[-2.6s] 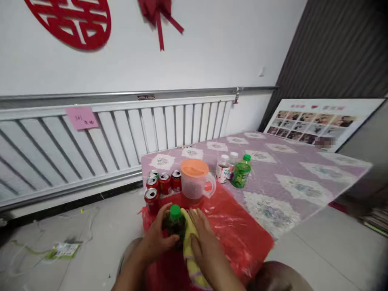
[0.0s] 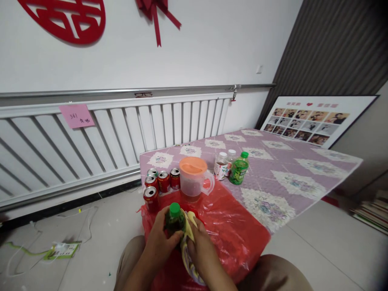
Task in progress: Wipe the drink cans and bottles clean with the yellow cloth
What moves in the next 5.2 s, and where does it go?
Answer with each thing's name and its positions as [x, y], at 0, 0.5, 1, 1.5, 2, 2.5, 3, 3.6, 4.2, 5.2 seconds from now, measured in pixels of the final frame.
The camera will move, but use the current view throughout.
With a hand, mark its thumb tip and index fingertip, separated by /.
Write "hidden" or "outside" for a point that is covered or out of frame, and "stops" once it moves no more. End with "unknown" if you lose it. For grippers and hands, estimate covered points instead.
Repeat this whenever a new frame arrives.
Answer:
yellow cloth: [189, 242] [187, 225] [191, 236] [189, 240] [184, 223] [189, 240] [184, 222] [185, 240] [186, 219] [186, 233]
right hand: [192, 238]/[183, 212] [190, 229]/[182, 208] [194, 236]/[187, 213] [192, 241]/[183, 217] [187, 231]/[180, 208] [192, 239]/[185, 216] [188, 235]/[179, 209] [191, 244]/[185, 217] [190, 232]/[181, 208] [190, 234]/[181, 206]

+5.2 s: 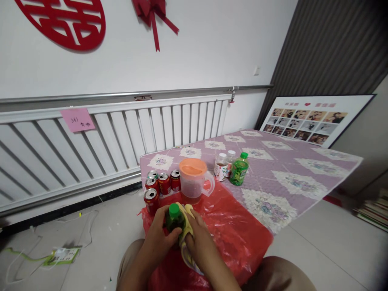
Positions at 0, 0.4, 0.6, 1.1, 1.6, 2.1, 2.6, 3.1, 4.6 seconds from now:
yellow cloth: [187, 234] [189, 241] [189, 238] [186, 223] [188, 238] [187, 226] [189, 239] [187, 236] [185, 233]
right hand: [191, 236]/[182, 208] [194, 244]/[184, 219] [195, 242]/[186, 216] [191, 231]/[182, 206] [193, 238]/[184, 215] [190, 240]/[182, 213] [195, 242]/[185, 219] [188, 253]/[182, 222] [187, 229]/[184, 205]

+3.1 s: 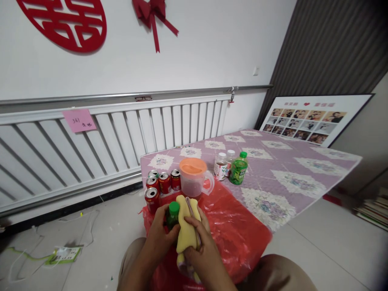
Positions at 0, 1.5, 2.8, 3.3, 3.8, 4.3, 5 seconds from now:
yellow cloth: [187, 233] [186, 231] [191, 243] [194, 240] [190, 232] [189, 246] [189, 246]
right hand: [188, 249]/[183, 219] [188, 226]/[185, 203] [195, 248]/[184, 231] [199, 246]/[187, 229] [193, 229]/[185, 214] [191, 234]/[185, 218] [192, 233]/[184, 217]

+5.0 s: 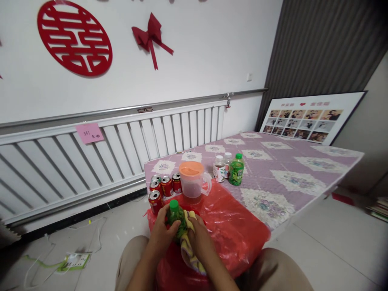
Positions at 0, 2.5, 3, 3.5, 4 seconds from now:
yellow cloth: [190, 242] [189, 227] [189, 224] [187, 218] [190, 232]
right hand: [192, 230]/[185, 216] [189, 222]/[180, 210] [191, 221]/[181, 210] [191, 223]/[182, 208] [191, 223]/[181, 213]

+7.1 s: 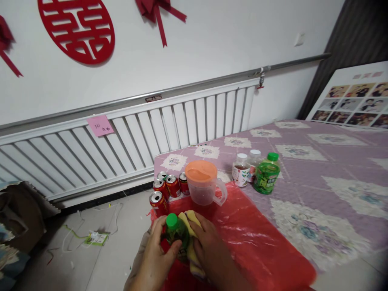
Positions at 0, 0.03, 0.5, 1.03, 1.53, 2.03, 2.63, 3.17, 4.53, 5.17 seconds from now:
green tea bottle: [177, 234] [177, 235] [176, 232] [171, 230] [167, 234] [157, 241] [152, 244] [158, 249] stops
yellow cloth: [193, 240] [193, 238] [191, 239] [188, 250] [187, 255] [172, 249] [163, 250] [183, 257] [186, 245] [181, 252]
left hand: [177, 238]/[170, 217] [177, 238]/[170, 217] [176, 237]/[170, 216] [170, 228]/[165, 212] [164, 237]/[161, 215] [159, 247]/[153, 224] [157, 252]/[151, 223] [155, 258]/[154, 228] [159, 255]/[153, 230] [163, 261]/[159, 229]
right hand: [198, 236]/[185, 219] [198, 234]/[185, 218] [191, 223]/[178, 209] [192, 238]/[183, 221] [195, 252]/[184, 226] [180, 251]/[169, 228] [176, 255]/[159, 231] [190, 256]/[175, 232] [196, 250]/[181, 226] [190, 250]/[176, 229]

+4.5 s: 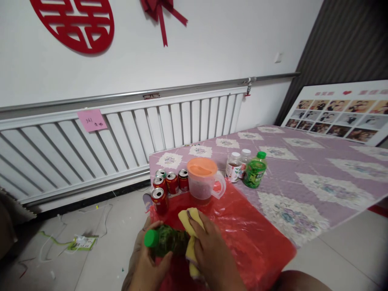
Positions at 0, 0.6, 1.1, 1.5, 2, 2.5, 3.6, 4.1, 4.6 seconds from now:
green tea bottle: [168, 242] [169, 242] [169, 240] [172, 238] [175, 236] [171, 242] [169, 239] hidden hidden
yellow cloth: [192, 235] [188, 242] [190, 237] [170, 221] [185, 219] [187, 235] [184, 239] [190, 245] [185, 242]
left hand: [169, 246]/[159, 224] [174, 251]/[166, 222] [173, 251]/[166, 221] [184, 240]/[175, 215] [176, 251]/[173, 221] [175, 253]/[168, 225] [170, 247]/[163, 224] unknown
right hand: [202, 239]/[187, 219] [196, 239]/[181, 222] [199, 236]/[183, 219] [174, 236]/[162, 221] [194, 221]/[178, 206] [195, 248]/[181, 222] [192, 236]/[178, 219] [198, 240]/[183, 224] [193, 239]/[180, 221]

